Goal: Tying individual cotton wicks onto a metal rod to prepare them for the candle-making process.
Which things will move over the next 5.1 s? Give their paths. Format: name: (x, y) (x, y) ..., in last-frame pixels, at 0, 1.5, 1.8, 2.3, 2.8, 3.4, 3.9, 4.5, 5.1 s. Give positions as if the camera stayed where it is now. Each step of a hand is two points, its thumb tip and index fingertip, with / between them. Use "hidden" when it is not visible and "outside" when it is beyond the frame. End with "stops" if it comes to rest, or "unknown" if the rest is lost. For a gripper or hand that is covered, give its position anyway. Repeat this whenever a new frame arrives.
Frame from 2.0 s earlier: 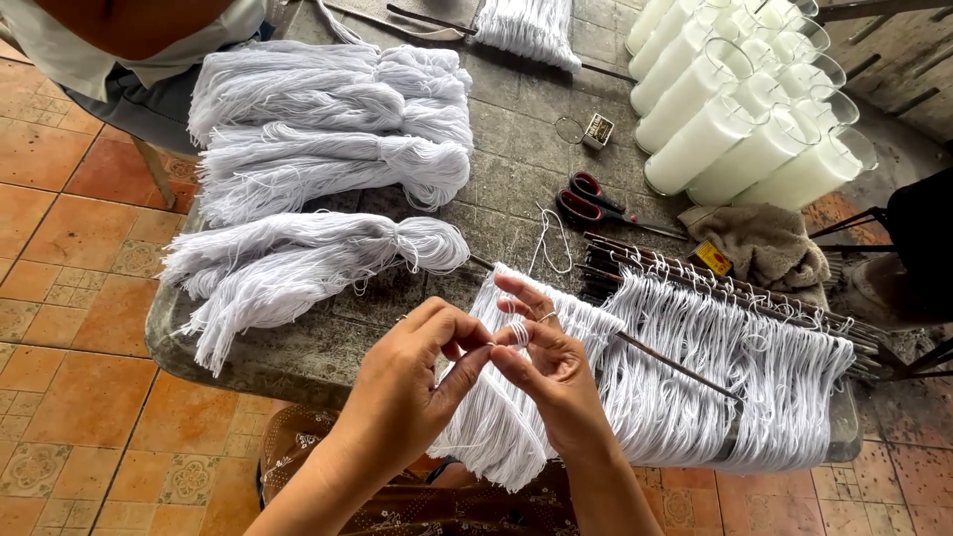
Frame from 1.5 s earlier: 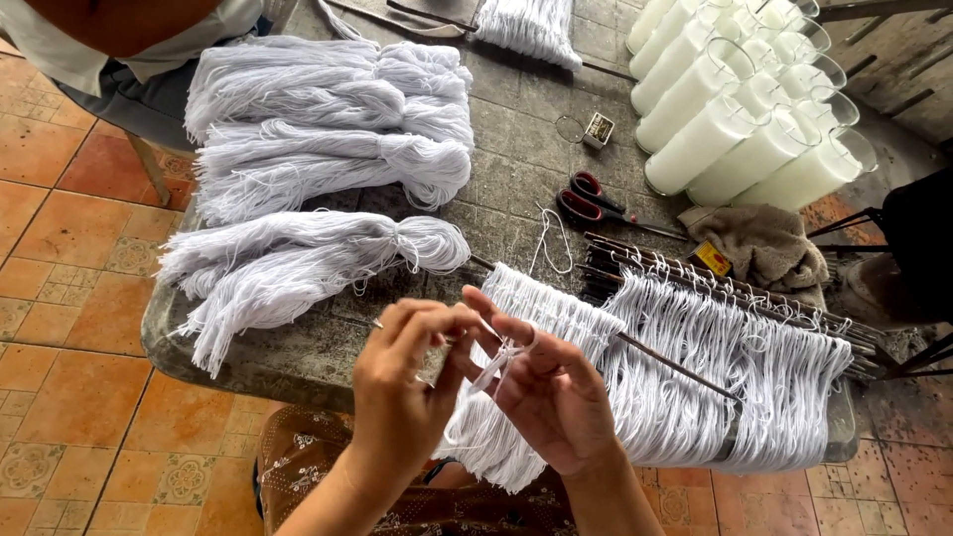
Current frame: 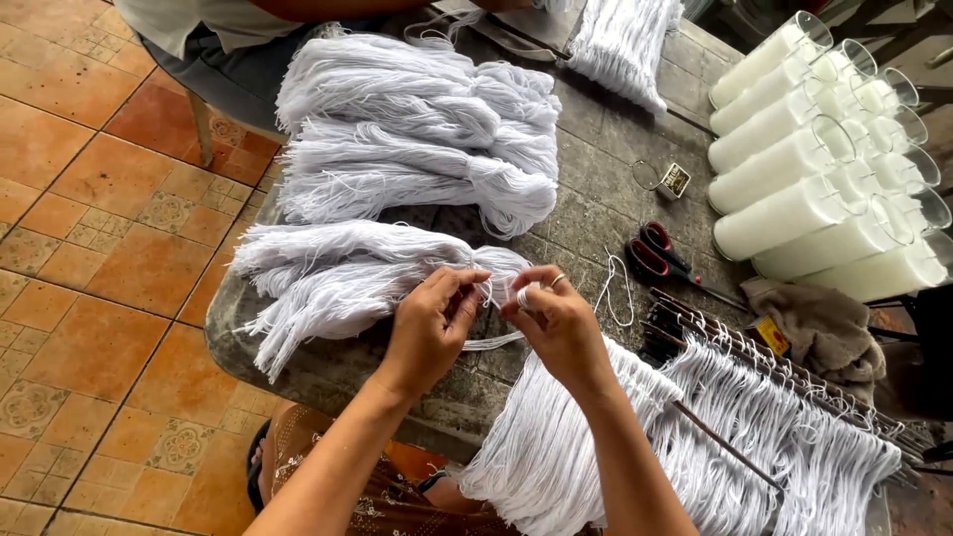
bunch of knotted white wicks: (526, 299) (680, 353) (680, 353) (680, 350) (672, 350) (648, 355) (552, 430) (659, 376) (619, 461)
white cotton wick: (491, 295) (524, 364) (531, 364) (521, 363) (530, 359) (509, 375) (529, 474) (617, 490) (553, 456)
left hand: (478, 288)/(489, 277) (407, 355)/(411, 352) (431, 390)/(419, 382) (415, 358)/(401, 355) (448, 376)/(438, 369) (408, 381)/(392, 374) (546, 450)/(545, 412) (558, 392)/(559, 382) (566, 461)/(565, 461)
right hand: (506, 311)/(508, 312) (648, 350)/(649, 342) (650, 350)/(648, 343) (660, 342)/(653, 336) (642, 344)/(641, 339) (617, 350)/(620, 343) (522, 445)/(546, 450) (641, 392)/(659, 368) (584, 472)/(576, 466)

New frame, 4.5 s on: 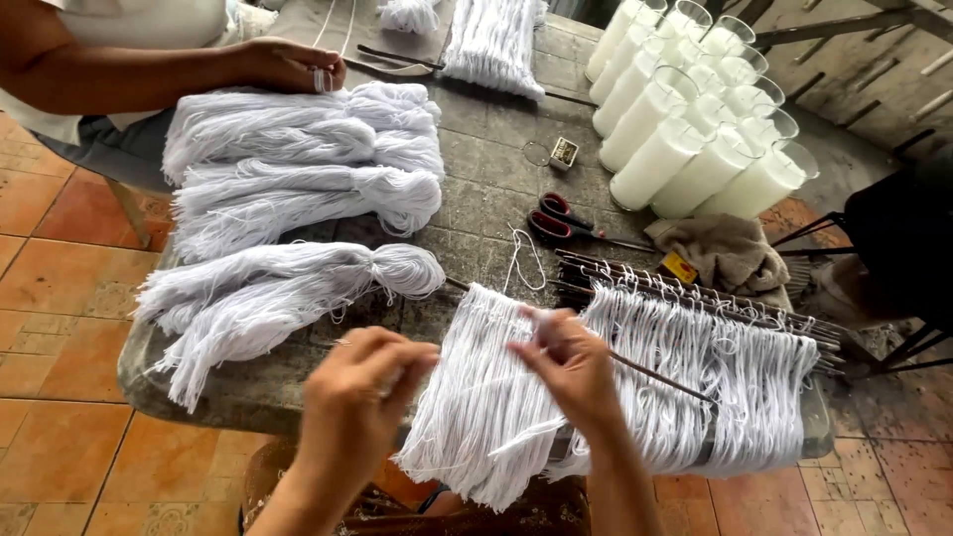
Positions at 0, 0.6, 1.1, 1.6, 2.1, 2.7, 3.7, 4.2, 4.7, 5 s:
bunch of knotted white wicks: (539, 325) (442, 389) (497, 363) (507, 359) (494, 358) (491, 365) (476, 360) (458, 301) (424, 264) (420, 265)
white cotton wick: (521, 436) (405, 405) (427, 383) (475, 372) (461, 421) (459, 412) hidden hidden hidden hidden
left hand: (418, 353)/(418, 344) (433, 410)/(438, 412) (450, 385)/(447, 371) (471, 375)/(464, 375) (466, 381)/(467, 369) (425, 360)/(434, 367) (464, 402)/(474, 396) (361, 298)/(371, 298) (357, 291)/(366, 281) (359, 291)/(364, 275)
right hand: (526, 343)/(539, 319) (413, 405)/(405, 401) (465, 382)/(461, 375) (477, 375)/(479, 368) (479, 372)/(471, 374) (479, 376)/(477, 376) (497, 351)/(453, 339) (437, 313)/(438, 300) (396, 275)/(409, 271) (397, 276)/(407, 272)

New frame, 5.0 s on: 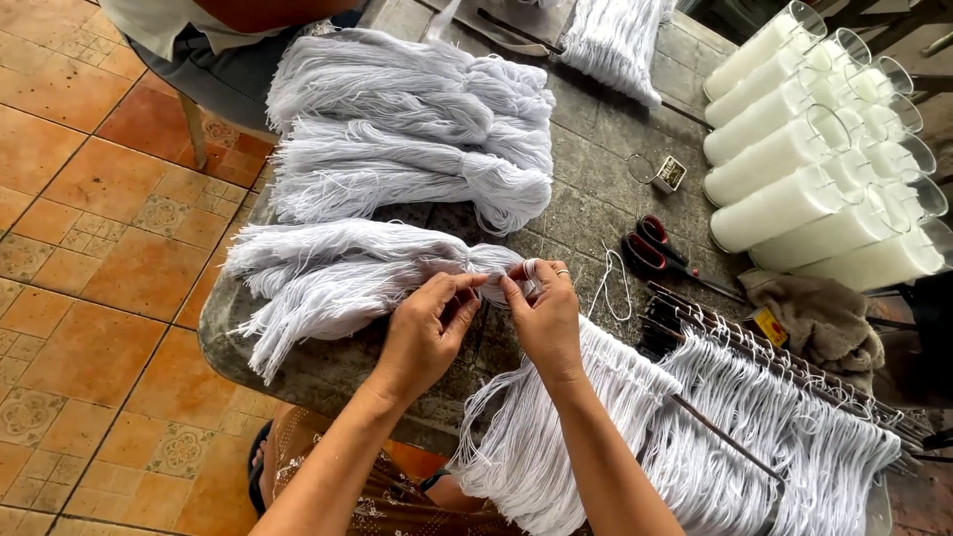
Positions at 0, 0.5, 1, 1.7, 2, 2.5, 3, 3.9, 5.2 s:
bunch of knotted white wicks: (530, 274) (536, 297) (609, 328) (707, 370) (704, 369) (679, 370) (529, 397) (742, 368) (648, 445)
white cotton wick: (493, 283) (493, 301) (512, 329) (537, 367) (526, 370) (520, 362) (504, 409) (596, 369) (499, 467)
left hand: (478, 296)/(487, 280) (472, 292)/(489, 267) (482, 307)/(494, 277) (421, 362)/(427, 344) (397, 350)/(398, 347) (403, 343)/(390, 339) (491, 407)/(477, 394) (488, 414)/(496, 423) (606, 480)/(624, 464)
right hand: (503, 280)/(513, 278) (511, 311)/(509, 314) unknown

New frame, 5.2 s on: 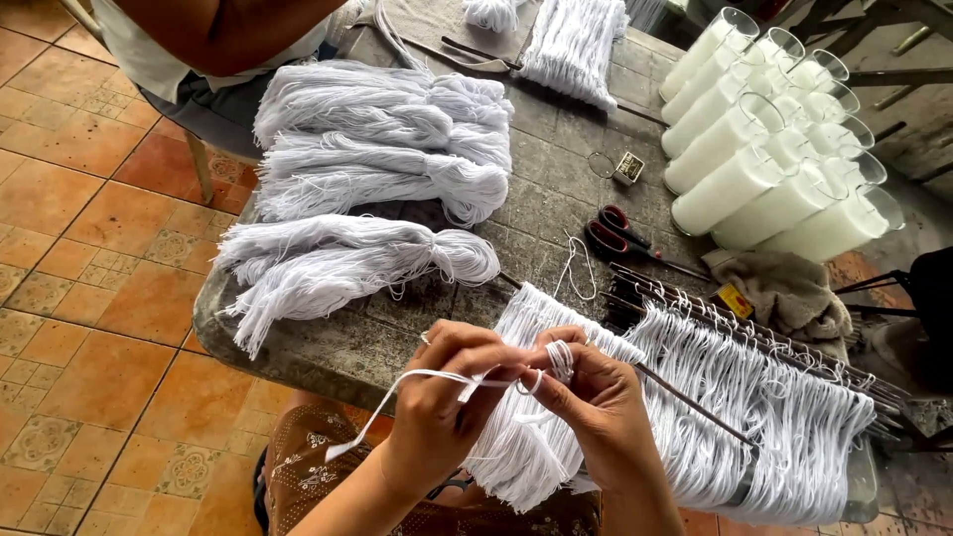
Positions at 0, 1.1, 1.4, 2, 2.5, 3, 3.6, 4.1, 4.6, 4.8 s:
bunch of knotted white wicks: (560, 359) (543, 344) (514, 424) (529, 357) (541, 342) (520, 351) (511, 335) (487, 267) (476, 255) (491, 266)
white cotton wick: (424, 375) (521, 359) (507, 366) (509, 362) (516, 349) hidden hidden hidden hidden hidden
left hand: (507, 372)/(521, 357) (520, 353)/(517, 351) (503, 343)/(499, 352) (500, 346)/(499, 359) (512, 354)/(508, 363) (506, 346)/(498, 339) (481, 364)/(471, 365) (416, 268)/(427, 262) (412, 254)/(422, 235) (406, 255)/(413, 228)
right hand: (530, 379)/(525, 372) (529, 352)/(533, 365) (527, 354)/(525, 370) (523, 359)/(523, 374) (546, 355)/(511, 349) (515, 369)/(512, 375) (551, 309)/(506, 308) (460, 279)/(467, 270) (452, 273)/(455, 270) (470, 287)/(472, 286)

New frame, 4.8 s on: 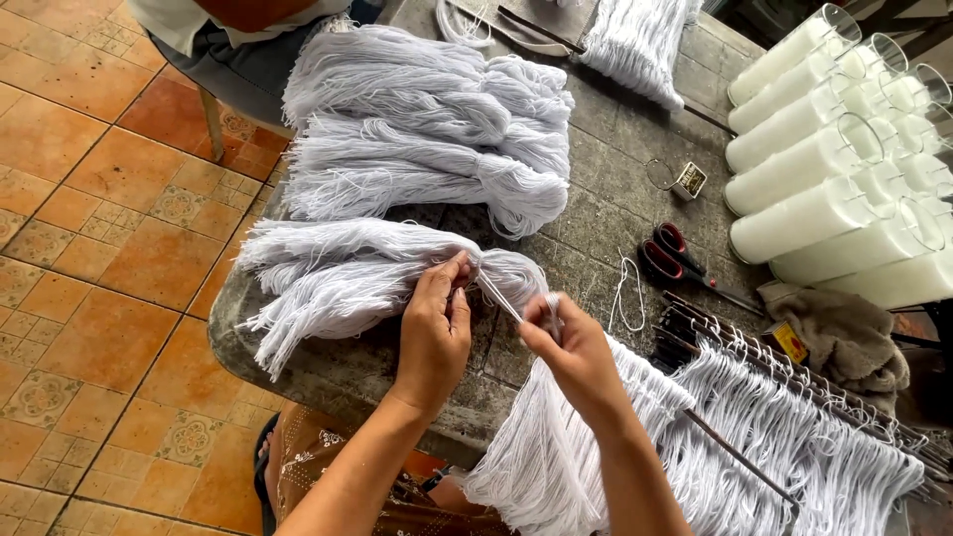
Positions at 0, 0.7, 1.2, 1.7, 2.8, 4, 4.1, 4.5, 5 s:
bunch of knotted white wicks: (552, 310) (649, 363) (660, 363) (474, 372) (583, 408) (724, 379) (741, 379) (722, 380) (573, 395)
white cotton wick: (500, 296) (571, 383) (518, 383) (441, 386) (564, 419) (579, 391) (585, 383) (573, 379) (539, 415)
left hand: (456, 288)/(466, 256) (524, 382)/(547, 350) (421, 365)/(419, 361) (417, 381)/(402, 370) (565, 425)/(560, 421) (511, 415)/(521, 423) (477, 401)/(478, 405) (462, 385)/(467, 380) (520, 418)/(516, 414)
right hand: (526, 332)/(528, 330) (604, 393)/(611, 394) (600, 388)/(624, 377) (447, 412)/(455, 384) (544, 421)/(570, 441) (663, 371)/(672, 373) (692, 366)/(705, 370) (685, 366)/(697, 368) (554, 422)/(573, 412)

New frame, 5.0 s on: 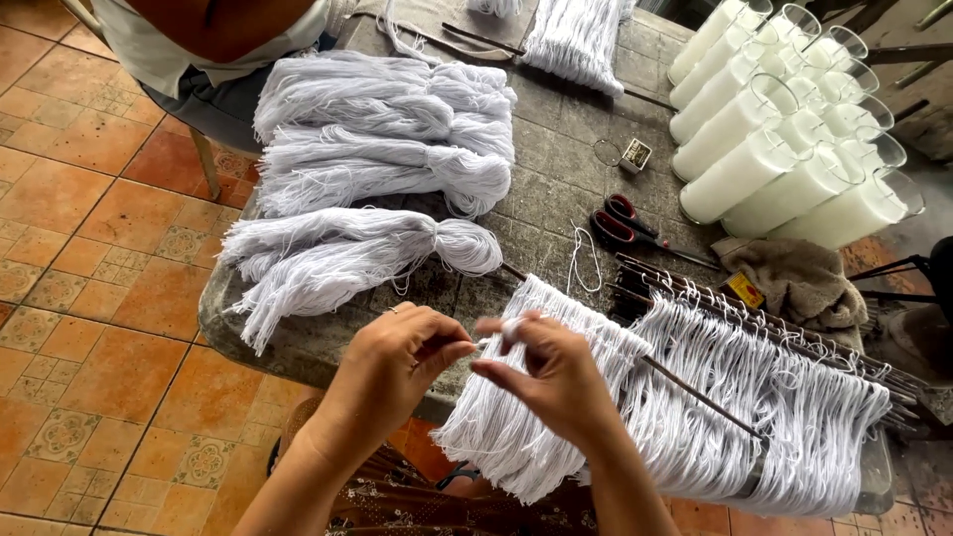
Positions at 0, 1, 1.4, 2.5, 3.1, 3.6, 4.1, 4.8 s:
bunch of knotted white wicks: (512, 329) (544, 345) (548, 339) (525, 344) (543, 350) (538, 348) stops
white cotton wick: (481, 345) (451, 390) (520, 364) (499, 355) (500, 354) (501, 353) (507, 356) hidden
left hand: (460, 345)/(458, 344) (497, 369)/(505, 358) (522, 393)/(506, 385) (482, 348)/(483, 353) (475, 340)/(475, 353) (493, 356)/(487, 366) (496, 382)/(486, 390) (508, 365)/(493, 368)
right hand: (496, 353)/(515, 345) (512, 373)/(511, 365) (518, 361)/(521, 357) (514, 355)/(511, 366) (518, 355)/(512, 369) (502, 370)/(503, 365) (508, 366)/(513, 360) (564, 322)/(525, 293)

